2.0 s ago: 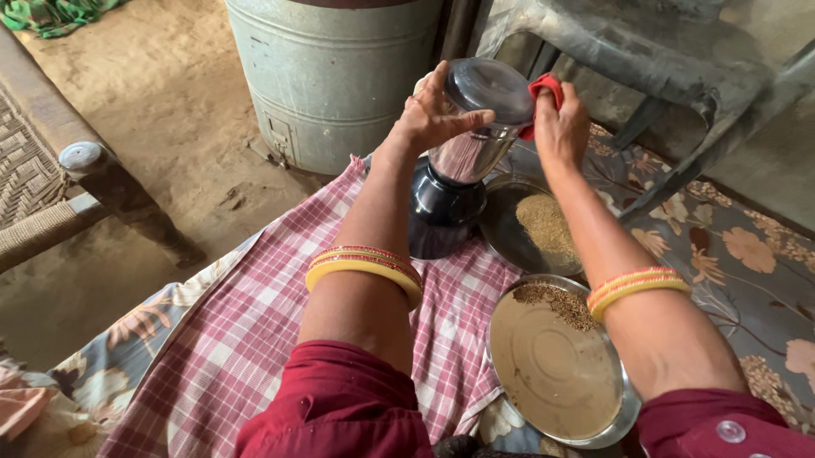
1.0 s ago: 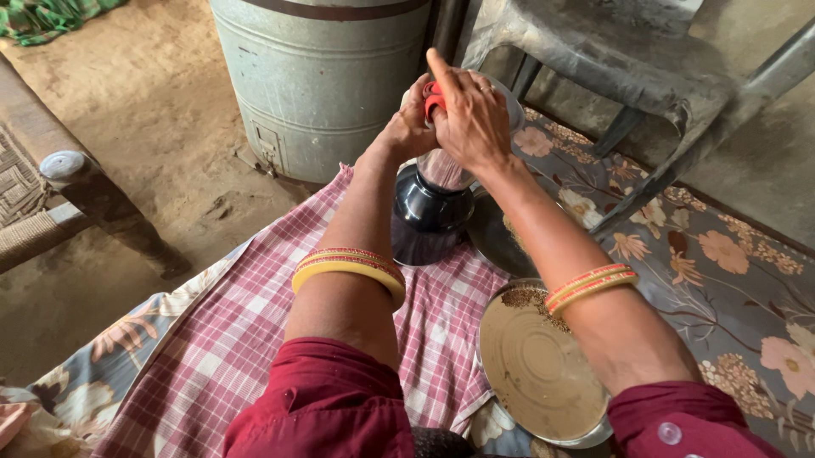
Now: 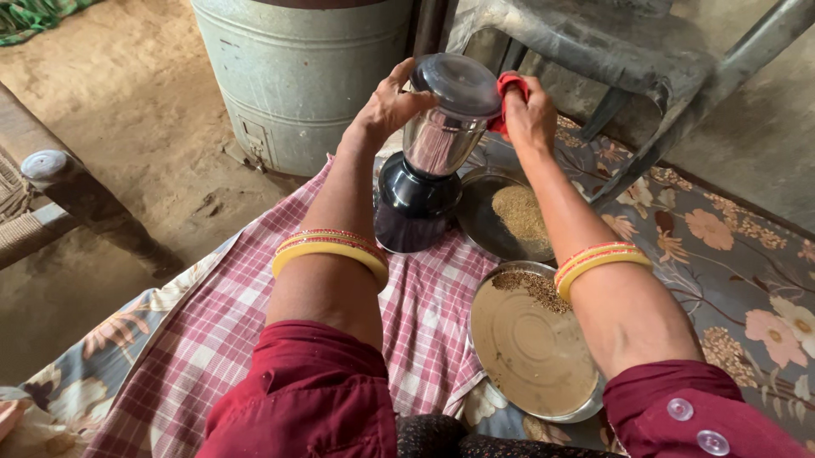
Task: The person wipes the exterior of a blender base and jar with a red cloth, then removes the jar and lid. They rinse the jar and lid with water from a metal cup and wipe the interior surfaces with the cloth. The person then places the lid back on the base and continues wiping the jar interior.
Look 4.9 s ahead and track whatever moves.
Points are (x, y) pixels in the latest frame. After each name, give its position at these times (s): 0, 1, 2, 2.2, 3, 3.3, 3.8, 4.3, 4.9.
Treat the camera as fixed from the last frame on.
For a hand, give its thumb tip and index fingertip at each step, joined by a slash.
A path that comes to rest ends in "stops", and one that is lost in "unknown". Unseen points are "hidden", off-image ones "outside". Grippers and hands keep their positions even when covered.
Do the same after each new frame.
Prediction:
red cloth: (508, 92) (422, 74) (489, 61) (507, 75) (524, 74) (462, 72) (472, 74) (477, 72) (466, 69)
left hand: (434, 103)/(405, 61) (445, 113)/(419, 62) (445, 104)/(412, 59) (444, 100)/(410, 58) (480, 117)/(456, 49) (467, 114)/(429, 36) (468, 116)/(424, 42) (468, 115)/(422, 43) (465, 115)/(426, 37)
right hand: (509, 80)/(507, 84) (436, 80)/(413, 32) (493, 48)/(498, 52) (511, 72)/(506, 86) (527, 72)/(527, 50) (465, 88)/(462, 61) (466, 80)/(476, 59) (471, 79)/(486, 71) (460, 69)/(459, 55)

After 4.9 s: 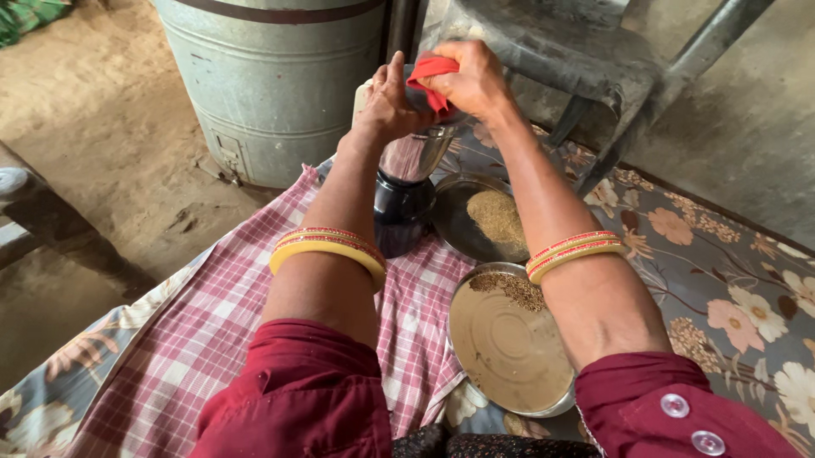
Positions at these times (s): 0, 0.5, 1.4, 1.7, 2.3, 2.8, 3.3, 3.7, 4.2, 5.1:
red cloth: (432, 78) (411, 79) (442, 65) (485, 117) (467, 151) (460, 153) (459, 154) (460, 155) (458, 153) (458, 147)
clear round blender lid: (427, 97) (427, 97) (427, 97) (427, 97) (427, 97) (447, 90) (448, 90) (446, 93) (445, 92) (436, 90)
left hand: (435, 122)/(394, 50) (429, 119)/(382, 48) (433, 115)/(380, 50) (431, 111)/(380, 52) (372, 133)/(366, 120) (422, 169)/(380, 119) (424, 170)/(382, 118) (424, 170)/(386, 117) (424, 168)/(384, 115) (436, 163)/(383, 113)
right hand: (426, 78)/(425, 65) (408, 89)/(401, 67) (441, 58)/(445, 65) (491, 105)/(491, 95) (475, 132)/(461, 132) (475, 116)/(455, 126) (477, 117)/(456, 127) (482, 117)/(459, 125) (480, 114)/(458, 127) (487, 111)/(464, 102)

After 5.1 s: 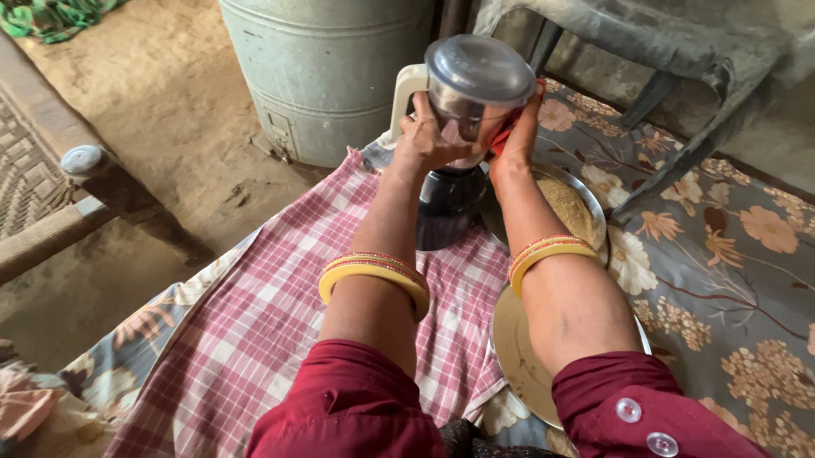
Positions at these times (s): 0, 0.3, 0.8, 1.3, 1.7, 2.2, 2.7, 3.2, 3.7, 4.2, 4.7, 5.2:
red cloth: (507, 131) (511, 116) (521, 105) (576, 99) (628, 132) (623, 221) (586, 254) (578, 259) (566, 256) (585, 252) (583, 253) (586, 262)
steel blender jar with white handle: (465, 121) (464, 110) (466, 101) (497, 103) (523, 138) (526, 208) (508, 257) (505, 262) (501, 265) (518, 262) (518, 258) (512, 259)
clear round blender lid: (480, 69) (476, 56) (481, 37) (520, 29) (548, 64) (555, 156) (532, 218) (524, 232) (515, 238) (533, 235) stops
left hand: (479, 150)/(422, 91) (474, 147)/(417, 81) (465, 136)/(414, 65) (487, 140)/(449, 63) (510, 175)/(468, 88) (505, 238)/(481, 144) (491, 276)/(480, 208) (494, 280)/(479, 229) (488, 282)/(474, 247) (510, 286)/(491, 231) (503, 277)/(478, 230) (475, 250)/(468, 235)
right hand: (544, 89)/(518, 77) (540, 83)/(519, 76) (551, 66)/(522, 70) (619, 42)/(572, 50) (658, 45)/(612, 75) (638, 163)/(617, 174) (587, 219)/(576, 223) (577, 236)/(569, 231) (563, 236)/(561, 236) (583, 237)/(580, 237) (576, 234)/(574, 232) (582, 249)/(563, 231)

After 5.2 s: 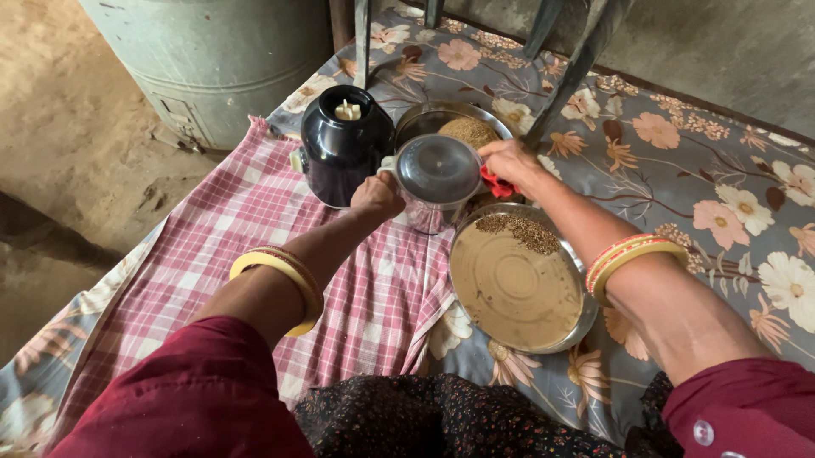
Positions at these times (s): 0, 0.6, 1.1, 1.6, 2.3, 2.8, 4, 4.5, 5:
red cloth: (495, 182) (489, 218) (426, 248) (419, 253) stops
left hand: (398, 196)/(389, 184) (401, 194)/(399, 150) (413, 194)/(389, 144) (418, 188)/(404, 155) (412, 189)/(407, 147) (409, 174)/(405, 158) (401, 172)/(405, 156) stops
right hand: (493, 172)/(474, 159) (478, 207)/(475, 206) (434, 219)/(442, 224) (498, 149)/(495, 155) (436, 182)/(442, 140) (441, 237)/(433, 161) (454, 210)/(437, 157) stops

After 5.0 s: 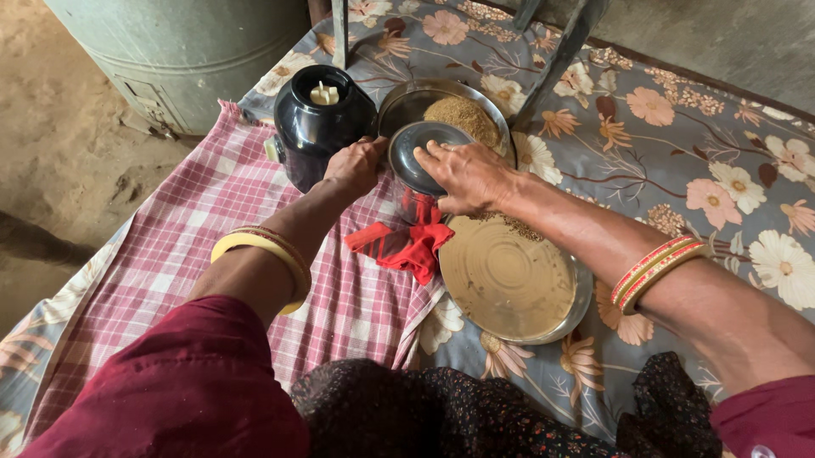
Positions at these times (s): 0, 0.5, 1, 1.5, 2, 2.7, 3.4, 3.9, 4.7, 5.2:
red cloth: (405, 247) (405, 247) (405, 247) (405, 247) (405, 247) (405, 247) (415, 268) (410, 259) (344, 154) (351, 121)
clear round blender lid: (429, 156) (427, 159) (425, 155) (433, 150) (429, 137) (350, 207) (352, 241) (345, 226) (345, 185) (354, 151)
left hand: (383, 167)/(389, 148) (376, 173)/(382, 145) (374, 171)/(391, 134) (408, 148)/(405, 118) (393, 121)/(388, 117) (344, 164)/(340, 170) (368, 217)/(364, 213) (355, 198)/(349, 194) (329, 134)/(318, 140) (349, 75)/(355, 97)
right hand: (442, 206)/(421, 144) (442, 211)/(419, 151) (446, 153)/(427, 123) (463, 133)/(457, 110) (461, 113)/(468, 84) (413, 203)/(406, 205) (416, 261)/(400, 266) (410, 234)/(393, 233) (371, 122)/(375, 107) (358, 173)/(337, 167)

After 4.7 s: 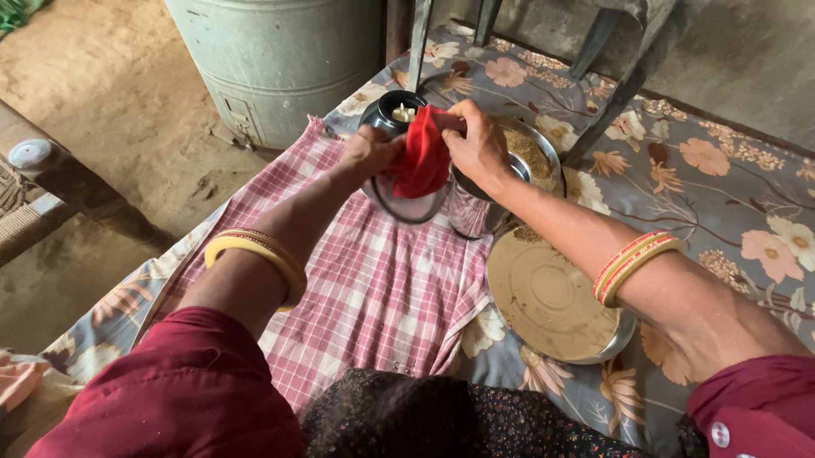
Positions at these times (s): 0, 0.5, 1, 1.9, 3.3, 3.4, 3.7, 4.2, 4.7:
red cloth: (422, 153) (438, 121) (459, 122) (464, 108) (537, 53) (515, 54) (506, 95) (502, 116) (553, 117)
clear round blender lid: (409, 186) (426, 153) (462, 105) (464, 125) (484, 94) (492, 99) (497, 110) (493, 101) (479, 95)
left hand: (404, 139)/(391, 145) (434, 88)/(433, 108) (461, 58)/(440, 67) (465, 62)/(462, 85) (475, 61)/(466, 52) (480, 63)/(471, 62) (486, 74)/(482, 74) (487, 71)/(474, 62) (470, 64)/(458, 57)
right hand: (446, 128)/(451, 116) (435, 167)/(418, 160) (468, 109)/(470, 85) (465, 135)/(446, 133) (538, 54)/(544, 35) (514, 58)/(522, 41) (518, 117)/(503, 84) (500, 119)/(502, 113) (568, 114)/(552, 109)

